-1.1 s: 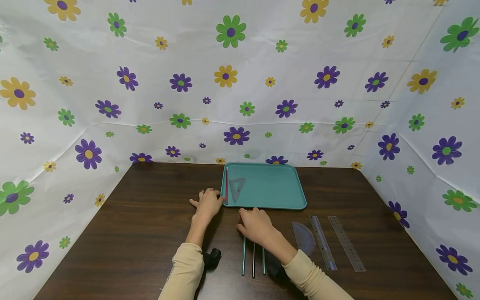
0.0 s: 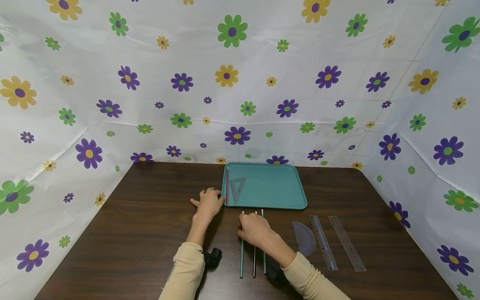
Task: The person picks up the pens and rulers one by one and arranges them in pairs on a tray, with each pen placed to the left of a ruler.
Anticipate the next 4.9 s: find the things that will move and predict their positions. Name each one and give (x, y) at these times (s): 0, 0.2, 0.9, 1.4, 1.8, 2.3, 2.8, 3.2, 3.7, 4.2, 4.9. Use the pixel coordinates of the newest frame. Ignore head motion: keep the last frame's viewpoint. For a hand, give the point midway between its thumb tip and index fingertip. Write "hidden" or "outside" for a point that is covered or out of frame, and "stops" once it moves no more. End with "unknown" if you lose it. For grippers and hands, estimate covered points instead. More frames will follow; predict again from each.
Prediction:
teal pencil with white tip: (242, 243) (242, 243) (245, 239) (246, 235) (247, 225) (250, 213) (251, 206) (252, 202) (253, 196) (253, 190) (252, 187)
right hand: (242, 233) (242, 233) (241, 228) (241, 222) (243, 218) (247, 206) (249, 200) (252, 195) (254, 193) (255, 189) (254, 185)

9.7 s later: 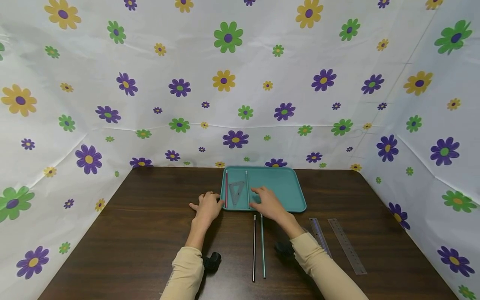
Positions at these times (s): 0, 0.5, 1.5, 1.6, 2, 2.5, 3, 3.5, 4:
right hand: (253, 197) (256, 202) (273, 213) (276, 214) (286, 221) (291, 233) (294, 241) stops

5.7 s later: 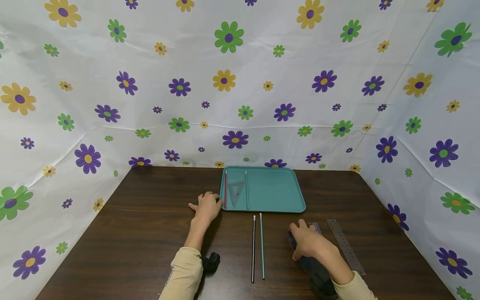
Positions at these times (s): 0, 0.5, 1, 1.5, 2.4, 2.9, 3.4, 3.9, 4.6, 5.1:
clear plastic protractor: (298, 243) (297, 243) (296, 244) (296, 244) (294, 244) (294, 245) (294, 245) (292, 247) (290, 246) (287, 237)
right hand: (295, 247) (294, 248) (293, 248) (295, 249) (293, 250) (293, 249) (290, 250) (292, 253) (287, 249) (285, 236)

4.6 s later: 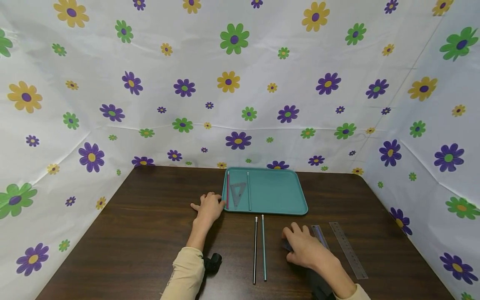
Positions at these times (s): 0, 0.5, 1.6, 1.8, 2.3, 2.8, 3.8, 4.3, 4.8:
clear plastic protractor: (293, 247) (290, 238) (288, 218) (285, 213) (277, 200) (271, 189) (263, 190) (263, 191) (262, 193)
right hand: (290, 251) (287, 238) (284, 212) (282, 207) (275, 195) (269, 187) (262, 186) (261, 186) (262, 192)

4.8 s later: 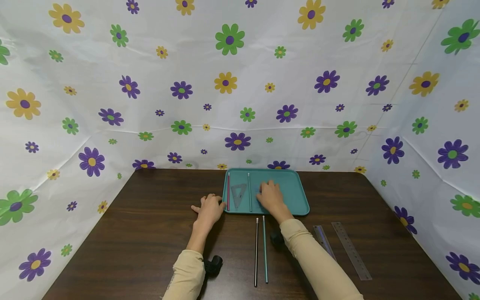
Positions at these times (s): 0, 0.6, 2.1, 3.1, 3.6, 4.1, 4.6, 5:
right hand: (262, 193) (262, 193) (259, 196) (253, 215) (253, 231) (254, 243) stops

